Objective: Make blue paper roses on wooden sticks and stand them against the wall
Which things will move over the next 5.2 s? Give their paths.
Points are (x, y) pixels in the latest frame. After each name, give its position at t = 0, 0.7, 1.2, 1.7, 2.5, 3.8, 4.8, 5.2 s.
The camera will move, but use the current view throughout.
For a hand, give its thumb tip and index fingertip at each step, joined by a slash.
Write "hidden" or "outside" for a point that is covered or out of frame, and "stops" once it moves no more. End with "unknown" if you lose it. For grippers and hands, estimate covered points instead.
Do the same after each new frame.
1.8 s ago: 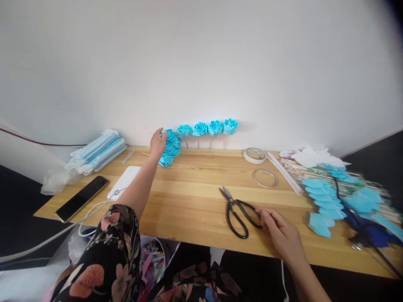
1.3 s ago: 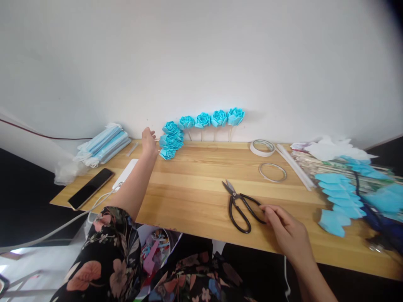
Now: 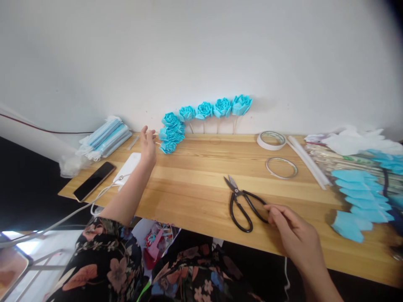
black-handled scissors: (242, 203) (242, 203) (242, 203) (242, 203) (229, 208) stops
thin, nearly empty tape roll: (281, 168) (281, 168) (280, 168) (250, 168) (241, 162) (222, 177) (283, 134) (271, 136)
left hand: (150, 130)/(148, 126) (179, 157)/(175, 144) (196, 172)/(200, 162) (203, 186)/(211, 177) (238, 168)/(235, 169) (216, 185)/(220, 183) (203, 155)/(210, 151) (204, 157)/(212, 156)
right hand: (270, 209)/(265, 213) (272, 207)/(266, 219) (285, 180)/(280, 174) (253, 177)/(248, 178) (242, 204)/(235, 191) (234, 180)/(231, 178) (283, 142)/(277, 141) (270, 143)/(267, 144)

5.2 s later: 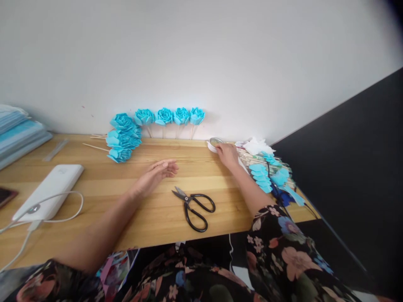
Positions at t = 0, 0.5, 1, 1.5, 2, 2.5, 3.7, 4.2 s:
black-handled scissors: (194, 207) (194, 207) (190, 204) (232, 170) (235, 170) stops
white power bank with cable: (50, 192) (50, 192) (50, 192) (50, 192) (50, 192) (50, 192) (78, 200) (84, 196)
left hand: (168, 164)/(175, 162) (169, 165)/(176, 163) (168, 164)/(173, 162) (168, 172)/(168, 175) (170, 177)/(173, 180) (161, 175)/(169, 177) (82, 206)/(68, 183) (68, 128)/(64, 119)
right hand: (217, 148)/(214, 148) (217, 149)/(216, 147) (187, 227)/(184, 208) (228, 177)/(230, 169) (188, 171)/(184, 175) (185, 172)/(180, 172) stops

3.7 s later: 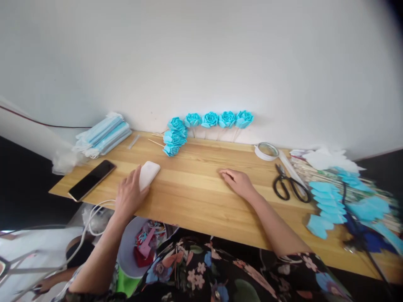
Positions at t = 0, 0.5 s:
left hand: (147, 184)/(141, 166) (144, 128)/(141, 121)

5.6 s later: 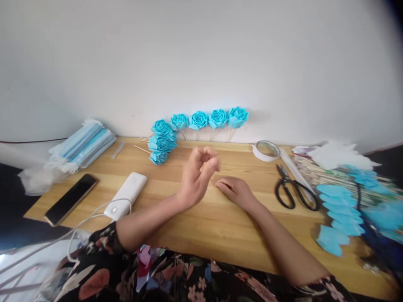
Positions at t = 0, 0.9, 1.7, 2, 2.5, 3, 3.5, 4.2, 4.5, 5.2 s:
left hand: (217, 159)/(215, 160) (158, 126)/(157, 122) (144, 119)/(144, 116) (160, 132)/(150, 124) (202, 150)/(206, 147) (224, 142)/(230, 139) (228, 144)/(235, 134) (223, 140)/(229, 139) (213, 142)/(216, 139) (212, 144)/(215, 135)
right hand: (217, 183)/(217, 190) (217, 183)/(220, 191) (218, 184)/(218, 190) (219, 180)/(219, 187) (231, 140)/(232, 138) (242, 128)/(254, 113) (251, 122)/(253, 114) (232, 128)/(230, 139) (226, 130)/(226, 133) (219, 127)/(219, 120)

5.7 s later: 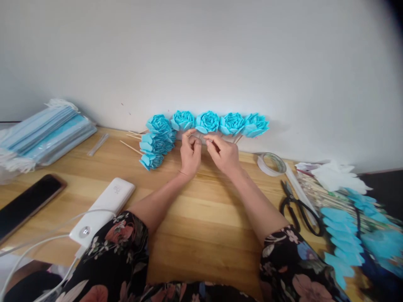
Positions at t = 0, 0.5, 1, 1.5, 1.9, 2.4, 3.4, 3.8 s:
left hand: (197, 140)/(196, 132) (202, 144)/(201, 131) (203, 145)/(201, 131) (200, 143)/(199, 138) (200, 142)/(200, 134) (196, 143)/(197, 136) (184, 145)/(182, 128) (185, 143)/(188, 128)
right hand: (207, 142)/(202, 137) (218, 144)/(215, 136) (214, 144)/(212, 131) (214, 142)/(218, 123) (209, 141)/(218, 118) (215, 143)/(217, 125) (194, 159)/(191, 160) (195, 158)/(192, 159)

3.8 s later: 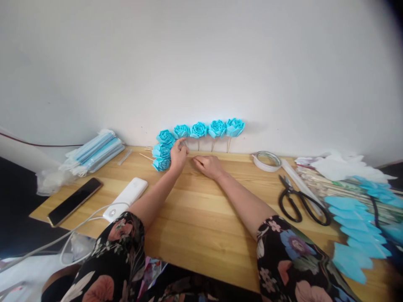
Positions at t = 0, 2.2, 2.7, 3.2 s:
left hand: (186, 148)/(187, 137) (233, 149)/(239, 139) (233, 149)/(239, 141) (200, 167)/(205, 165)

